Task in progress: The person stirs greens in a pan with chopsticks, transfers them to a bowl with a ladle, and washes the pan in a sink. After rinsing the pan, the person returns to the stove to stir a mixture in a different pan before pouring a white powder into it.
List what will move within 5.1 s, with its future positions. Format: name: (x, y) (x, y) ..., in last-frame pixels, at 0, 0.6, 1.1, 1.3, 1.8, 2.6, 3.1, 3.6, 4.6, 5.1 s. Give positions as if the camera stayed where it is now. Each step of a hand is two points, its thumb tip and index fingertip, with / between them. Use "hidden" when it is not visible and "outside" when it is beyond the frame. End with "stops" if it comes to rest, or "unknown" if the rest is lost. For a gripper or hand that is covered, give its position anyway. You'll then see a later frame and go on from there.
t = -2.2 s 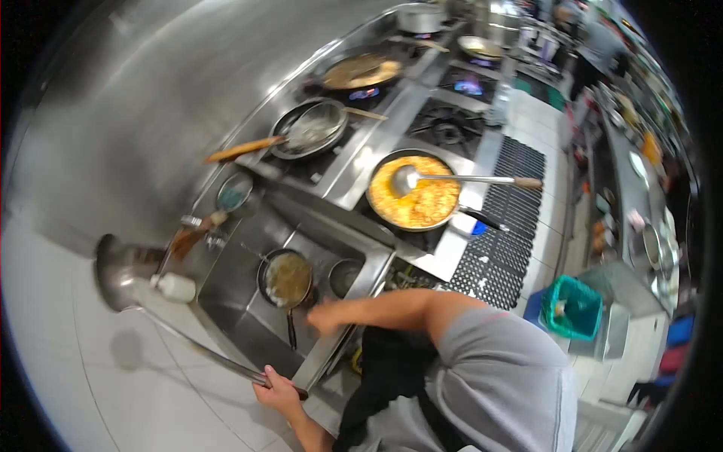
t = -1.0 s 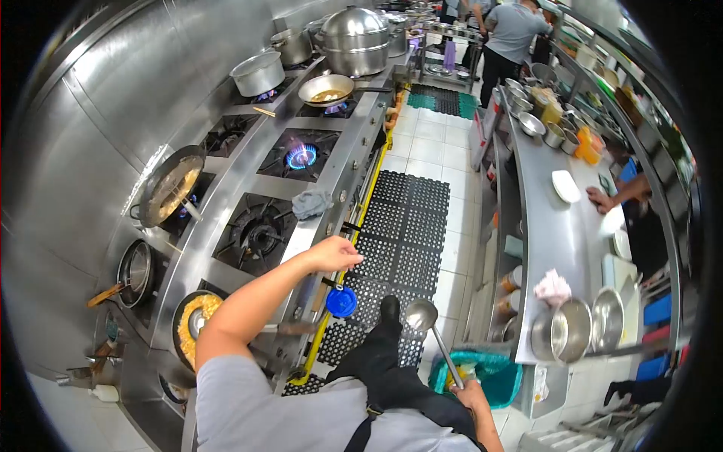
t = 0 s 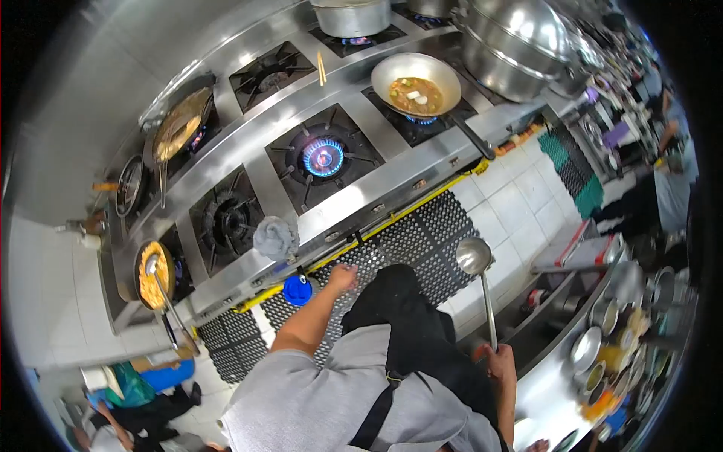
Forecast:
steel ladle with light wooden grip: (487, 296) (513, 223) (527, 191) (536, 177) (471, 96) (467, 103) stops
black gas valve lever: (357, 237) (326, 252) (325, 254) hidden hidden hidden (360, 243) (360, 243) (360, 243) (302, 257)
left hand: (356, 262)/(349, 261) (336, 232)/(323, 235) (341, 233)/(328, 236) (374, 245)/(371, 250) (474, 123)/(478, 132) (439, 333)/(447, 338) (392, 341)/(395, 342) (402, 378)/(396, 380) (333, 298)/(346, 307) (296, 253)/(290, 259)
right hand: (486, 343)/(489, 354) (532, 263)/(539, 271) (548, 223)/(556, 233) (564, 226)/(570, 232) (517, 132)/(507, 117) (501, 114)/(489, 98) (466, 204)/(450, 189) (456, 238)/(462, 235) (509, 245)/(510, 246) (474, 262)/(475, 261)

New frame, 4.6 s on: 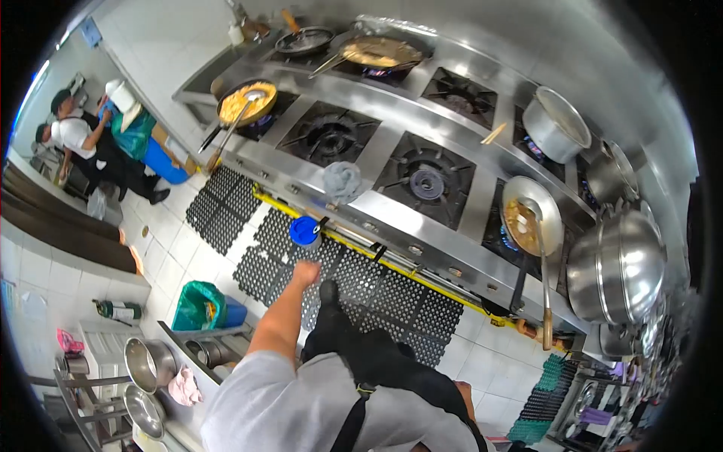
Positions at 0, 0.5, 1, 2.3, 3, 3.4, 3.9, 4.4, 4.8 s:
mesh skimmer with metal handle: (352, 53) (352, 53) (352, 53) (352, 53) (352, 53) (362, 52) (375, 50) (379, 27) (386, 38)
black gas valve lever: (378, 253) (335, 214) (334, 213) (329, 209) hidden hidden hidden hidden (338, 211)
left hand: (321, 258)/(319, 273) (339, 207)/(330, 206) (337, 206)/(332, 208) (338, 208)/(333, 210) (234, 281)/(237, 286) (245, 331)/(253, 345) (274, 324)/(272, 326) (224, 283)/(227, 286) (231, 289)/(234, 294)
right hand: (451, 380)/(450, 382) (422, 354)/(423, 355) (425, 365)/(427, 369) (427, 356)/(427, 360) (311, 137)/(311, 140) (318, 64)/(311, 70) (376, 75)/(380, 73) (420, 50)/(424, 53) (417, 64)/(421, 68)

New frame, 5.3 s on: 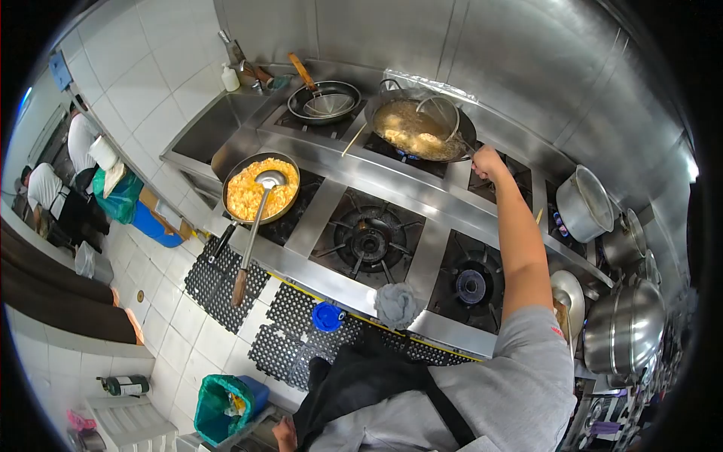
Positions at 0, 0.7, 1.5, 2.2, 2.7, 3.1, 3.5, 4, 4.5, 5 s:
mesh skimmer with metal handle: (444, 123) (418, 123) (439, 96) (436, 101) (423, 112) (413, 104) (430, 126) (422, 114) (455, 112) (419, 130)
right hand: (474, 155)/(473, 159) (469, 171)/(469, 168) (475, 148)/(476, 147) (482, 153)/(483, 150) (459, 151)/(454, 150) (464, 147)/(459, 147) (476, 168)/(475, 172) (480, 170)/(478, 178) (479, 155)/(481, 152) (405, 172)/(415, 167)

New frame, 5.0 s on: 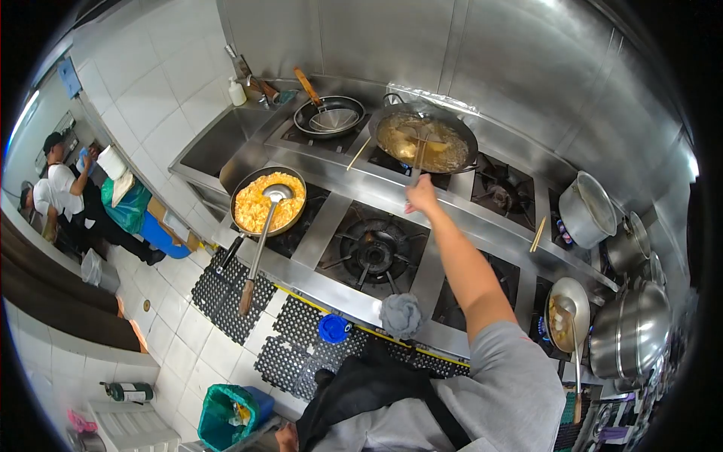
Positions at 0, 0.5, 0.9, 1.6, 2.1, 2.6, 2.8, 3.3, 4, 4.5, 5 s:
steel ladle with dark wooden grip: (262, 240) (262, 240) (262, 240) (262, 240) (268, 230) (283, 207) (261, 227) (255, 215) (257, 238) (269, 221) (261, 218)
left hand: (287, 418)/(292, 423) (290, 399)/(291, 402) (279, 377)/(275, 377) (242, 263)/(239, 258) (244, 256)/(244, 256) (239, 244)/(237, 250) stops
right hand: (408, 184)/(418, 180) (351, 344)/(346, 330) (382, 369)/(385, 366) (330, 352)/(334, 347) (271, 282)/(283, 264) (280, 251)/(288, 249) (256, 255)/(258, 260) (252, 263)/(262, 264) (261, 276)/(274, 278) (265, 260)/(278, 262) (256, 251)/(259, 262)

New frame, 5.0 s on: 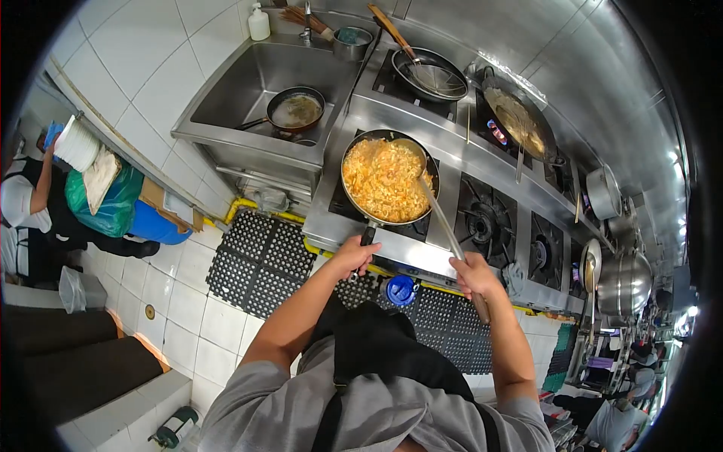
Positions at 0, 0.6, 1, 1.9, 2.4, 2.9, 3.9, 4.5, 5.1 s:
steel ladle with dark wooden grip: (438, 211) (433, 212) (427, 211) (380, 230) stops
left hand: (381, 243)/(370, 247) (380, 243)/(370, 246) (379, 243)/(369, 248) (353, 228)/(371, 246) (350, 313)/(347, 307) (476, 327)/(468, 327) (586, 305)/(583, 310) stops
right hand: (451, 256)/(459, 268) (459, 267)/(468, 262) (460, 272)/(466, 262) (397, 282)/(390, 279) (434, 418)/(430, 418) (456, 417)/(453, 416) (584, 373)/(588, 372) (603, 326)/(604, 321) (605, 329)/(607, 324)

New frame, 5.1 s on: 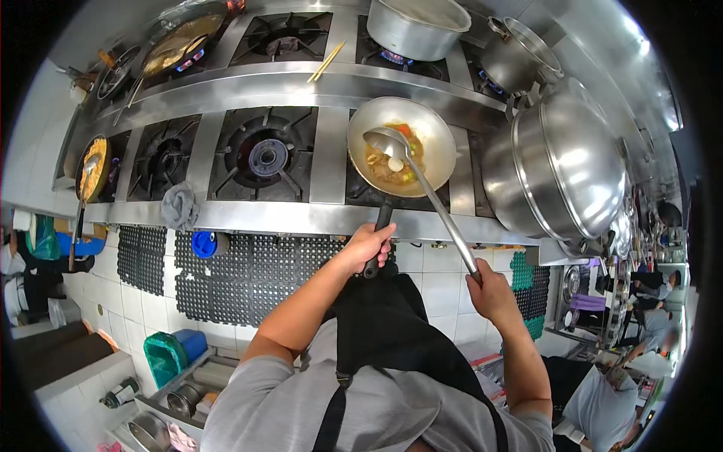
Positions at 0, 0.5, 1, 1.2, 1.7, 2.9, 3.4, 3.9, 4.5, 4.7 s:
steel ladle with light wooden grip: (432, 197) (430, 197) (444, 186) (435, 192) (439, 207) (471, 183) (442, 180) (440, 179) (435, 199) (435, 200)
left hand: (395, 222)/(386, 237) (398, 223)/(390, 237) (384, 218)/(391, 235) (358, 232)/(368, 245) (340, 233)/(330, 231) (337, 232)/(335, 232) (338, 231)/(341, 234) (348, 241)/(353, 246) (388, 240)/(392, 247) (387, 239)/(392, 246)
right hand: (469, 276)/(476, 262) (470, 272)/(477, 258) (487, 264)/(490, 247) (484, 263)/(487, 245) (493, 286)/(496, 276) (513, 274)/(515, 268) (504, 255)/(503, 251) (484, 247)/(484, 240) (482, 258)/(471, 259) (479, 260)/(470, 261)

